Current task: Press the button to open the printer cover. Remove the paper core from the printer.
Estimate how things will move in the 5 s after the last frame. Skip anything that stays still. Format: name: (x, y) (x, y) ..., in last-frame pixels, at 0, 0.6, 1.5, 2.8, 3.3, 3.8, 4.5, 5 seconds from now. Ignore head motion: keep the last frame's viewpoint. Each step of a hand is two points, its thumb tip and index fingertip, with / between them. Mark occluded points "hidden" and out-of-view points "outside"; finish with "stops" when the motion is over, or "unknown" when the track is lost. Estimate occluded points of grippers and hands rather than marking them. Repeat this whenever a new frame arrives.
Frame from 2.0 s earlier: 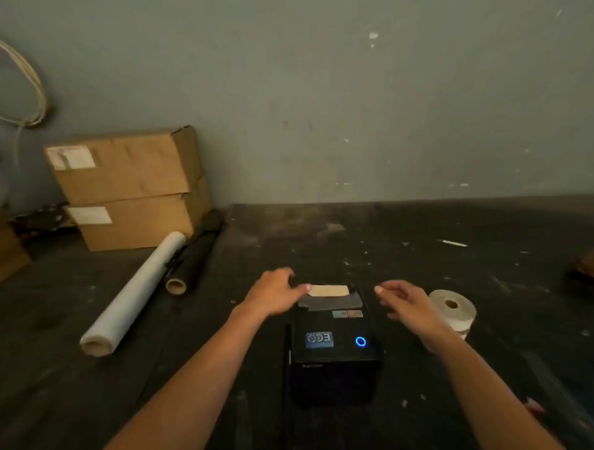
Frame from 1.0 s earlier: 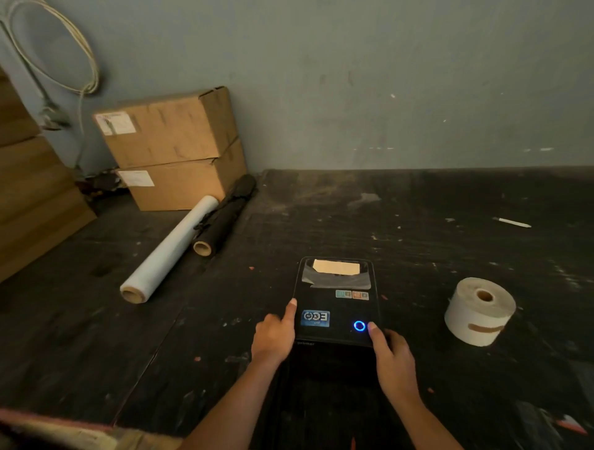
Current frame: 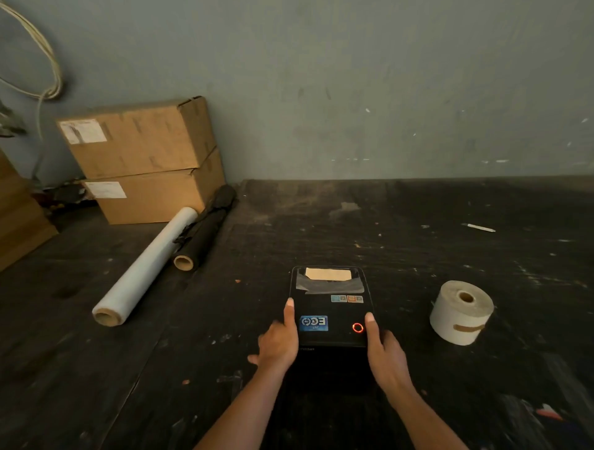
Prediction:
black label printer cover: (330, 307) (330, 262) (328, 239) stops
brown cardboard paper core: hidden (327, 301) (327, 301) (386, 293) (456, 315) (482, 318) (470, 337) (459, 324)
black roll holder spindle: hidden hidden hidden (413, 293) (494, 304) (531, 311) (513, 325) (506, 315)
black holder end disc: hidden hidden hidden (354, 289) (424, 313) (404, 317) hidden hidden
left hand: (288, 299)/(284, 325) (311, 238)/(293, 226) (286, 203)/(288, 217) (355, 270)/(369, 276) (423, 294)/(425, 302) (412, 316)/(409, 321) (440, 319)/(441, 325) (437, 317)/(445, 323)
right hand: (369, 313)/(367, 333) (347, 239)/(371, 233) (370, 208)/(387, 202) (418, 286)/(406, 292) (483, 296)/(471, 301) (511, 300)/(493, 305) (493, 318)/(475, 325) (487, 306)/(475, 310)

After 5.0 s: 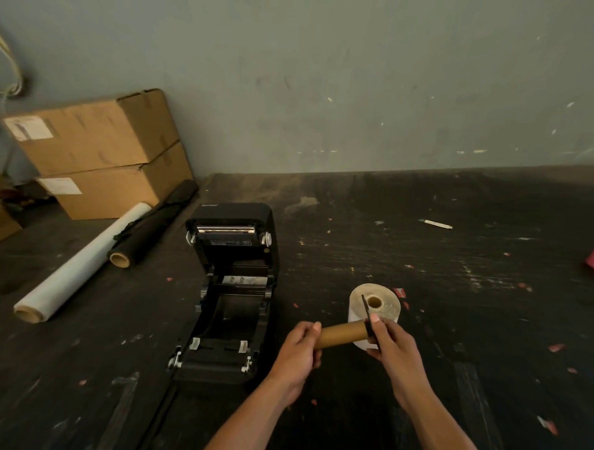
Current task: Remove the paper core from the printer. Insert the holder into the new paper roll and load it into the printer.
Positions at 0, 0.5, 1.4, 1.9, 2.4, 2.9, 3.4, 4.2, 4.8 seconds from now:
brown cardboard paper core: (341, 334) (337, 336) (335, 383) stops
black roll holder spindle: (370, 328) (382, 334) (387, 396) stops
white label paper roll: (374, 311) (374, 311) (374, 311) (370, 316) (365, 305) (360, 317) (357, 318) (346, 321) (349, 322)
brown tape strip: hidden hidden (374, 334) (373, 320) (371, 307) (369, 310) (366, 308) (354, 304) hidden
left hand: (320, 325)/(329, 332) (321, 327)/(327, 329) (332, 384)/(323, 362) (353, 329)/(344, 300) (354, 300)/(337, 297) (363, 300)/(345, 304) (359, 294)/(344, 305) (355, 299)/(338, 313) (353, 303)/(338, 315)
right hand: (371, 315)/(360, 319) (394, 322)/(384, 332) (406, 370)/(411, 375) (363, 327)/(364, 295) (375, 288)/(379, 292) (377, 297)/(375, 311) (372, 326)/(368, 307) (361, 311)/(355, 305) (370, 298)/(366, 296)

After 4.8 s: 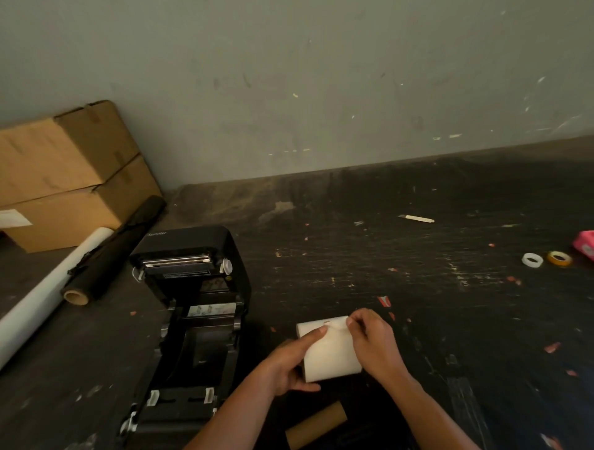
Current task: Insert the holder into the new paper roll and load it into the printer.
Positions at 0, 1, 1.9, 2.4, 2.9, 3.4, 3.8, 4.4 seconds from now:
black roll holder spindle: (374, 430) (374, 430) (377, 433) (389, 353) (301, 339) (283, 357) (269, 352) (275, 363)
white label paper roll: (329, 348) (330, 348) (301, 351) (284, 334) (277, 338) (278, 352) (272, 354) (283, 355)
left hand: (330, 328)/(317, 340) (331, 329)/(312, 338) (281, 347)/(288, 351) (244, 339)/(277, 333) (236, 343)/(264, 333) (238, 353)/(262, 346) (237, 350)/(268, 346) (251, 356)/(271, 346)
right hand: (348, 320)/(344, 318) (387, 362)/(379, 342) (384, 414)/(399, 410) (393, 328)/(407, 316) (341, 306)/(353, 292) (320, 318)/(336, 302) (275, 338)/(288, 317) (314, 346)/(308, 332)

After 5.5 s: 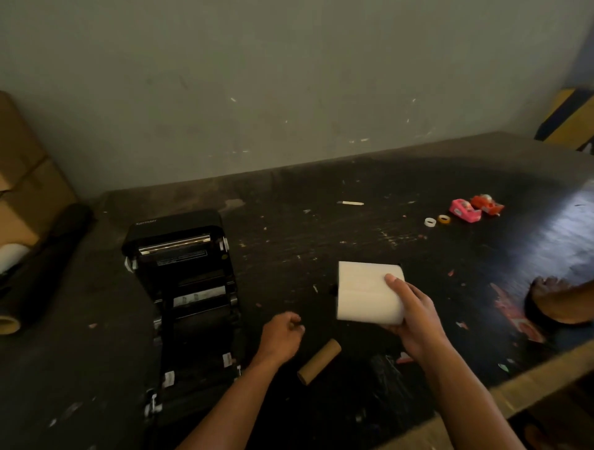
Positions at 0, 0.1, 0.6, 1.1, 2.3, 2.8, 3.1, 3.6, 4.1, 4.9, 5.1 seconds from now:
black roll holder spindle: (334, 290) (338, 294) (333, 302) (329, 306) (317, 299) (291, 293) (285, 292) (347, 273) (329, 273) (195, 276) (175, 281)
black holder end disc: hidden hidden hidden (282, 354) (294, 306) (270, 296) (279, 291) (284, 291) (258, 297) hidden hidden
white label paper roll: (370, 293) (374, 298) (365, 304) (362, 307) (351, 300) (328, 292) (323, 290) (319, 287) (294, 284) (170, 302) (148, 303)
left hand: (304, 323)/(302, 313) (312, 347)/(306, 333) (289, 364)/(289, 339) (298, 352)/(283, 336) (290, 289)/(291, 281) (269, 279)/(268, 273) (269, 275)/(274, 276) (281, 288)/(283, 273) (259, 290)/(263, 281) (139, 303)/(149, 305) (118, 301)/(125, 303)
right hand: (384, 281)/(389, 278) (389, 287)/(392, 284) (379, 291)/(379, 291) (376, 294)/(375, 294) (366, 287)/(365, 286) (343, 276)/(345, 275) (335, 274)/(338, 272) (331, 274)/(343, 265) (305, 275)/(318, 252) (201, 281)/(199, 269) (181, 287)/(177, 277)

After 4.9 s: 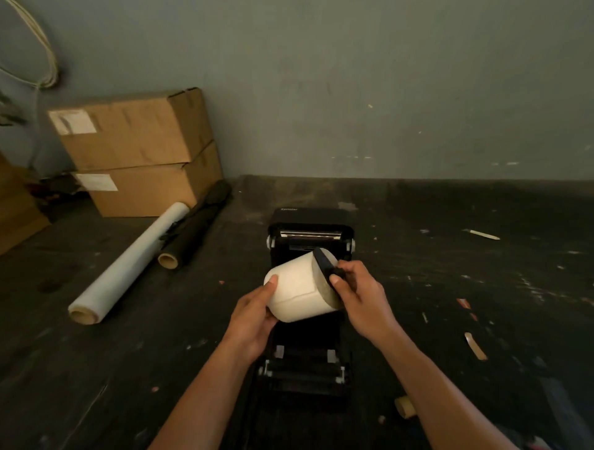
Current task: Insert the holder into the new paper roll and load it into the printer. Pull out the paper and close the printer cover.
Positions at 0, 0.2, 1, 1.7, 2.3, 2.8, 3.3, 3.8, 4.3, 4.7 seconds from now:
black roll holder spindle: (330, 270) (314, 269) (337, 307) stops
white label paper roll: (303, 287) (285, 281) (306, 306) (307, 312) stops
left hand: (278, 279)/(285, 283) (263, 271)/(267, 275) (293, 297)/(289, 290) (294, 305)/(285, 296) (295, 308)/(289, 304) (287, 318)/(279, 320) (287, 323)/(284, 327) (287, 337)/(285, 340) (288, 336)/(284, 345) (287, 334)/(281, 346)
right hand: (333, 277)/(331, 264) (314, 276)/(312, 266) (337, 311)/(334, 300) (337, 321)/(333, 304) (339, 322)/(337, 307) (322, 326)/(328, 327) (323, 331)/(322, 331) (324, 338)/(323, 347) (325, 341)/(325, 347) (324, 341)/(327, 351)

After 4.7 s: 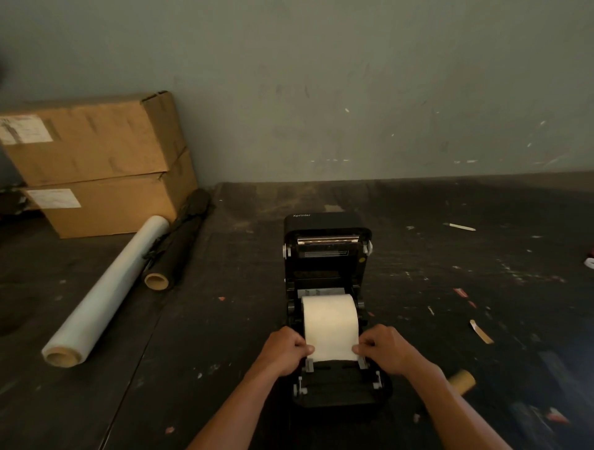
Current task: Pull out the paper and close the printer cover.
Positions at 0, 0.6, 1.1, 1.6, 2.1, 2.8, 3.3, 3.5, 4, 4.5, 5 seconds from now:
left hand: (314, 345)/(312, 358) (316, 351)/(310, 360) (317, 352)/(311, 357) (313, 352)/(309, 358) (312, 353)/(306, 354) (312, 354)/(305, 351) (327, 368)/(324, 354) (326, 363)/(322, 361) (327, 363)/(322, 367) (319, 365)/(320, 357) (317, 380)/(322, 386)
right hand: (353, 346)/(359, 357) (354, 347)/(359, 357) (352, 348)/(356, 355) (347, 364)/(344, 351) (332, 365)/(331, 357) (342, 363)/(339, 360) (343, 365)/(336, 356) (341, 367)/(334, 356) (337, 366)/(334, 356) (351, 375)/(338, 365) (355, 389)/(342, 378)

